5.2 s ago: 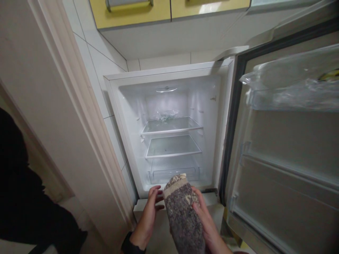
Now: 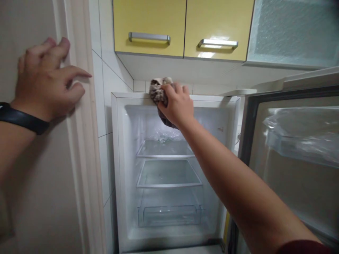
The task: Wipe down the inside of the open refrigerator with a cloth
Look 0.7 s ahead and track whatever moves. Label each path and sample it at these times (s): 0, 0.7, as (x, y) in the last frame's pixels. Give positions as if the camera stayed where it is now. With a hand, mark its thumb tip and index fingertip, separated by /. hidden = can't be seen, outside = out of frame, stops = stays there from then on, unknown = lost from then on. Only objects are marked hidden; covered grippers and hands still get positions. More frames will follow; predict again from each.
gray-brown patterned cloth: (162, 99) (127, 175)
right hand: (162, 99)/(163, 87) (118, 188)/(118, 188)

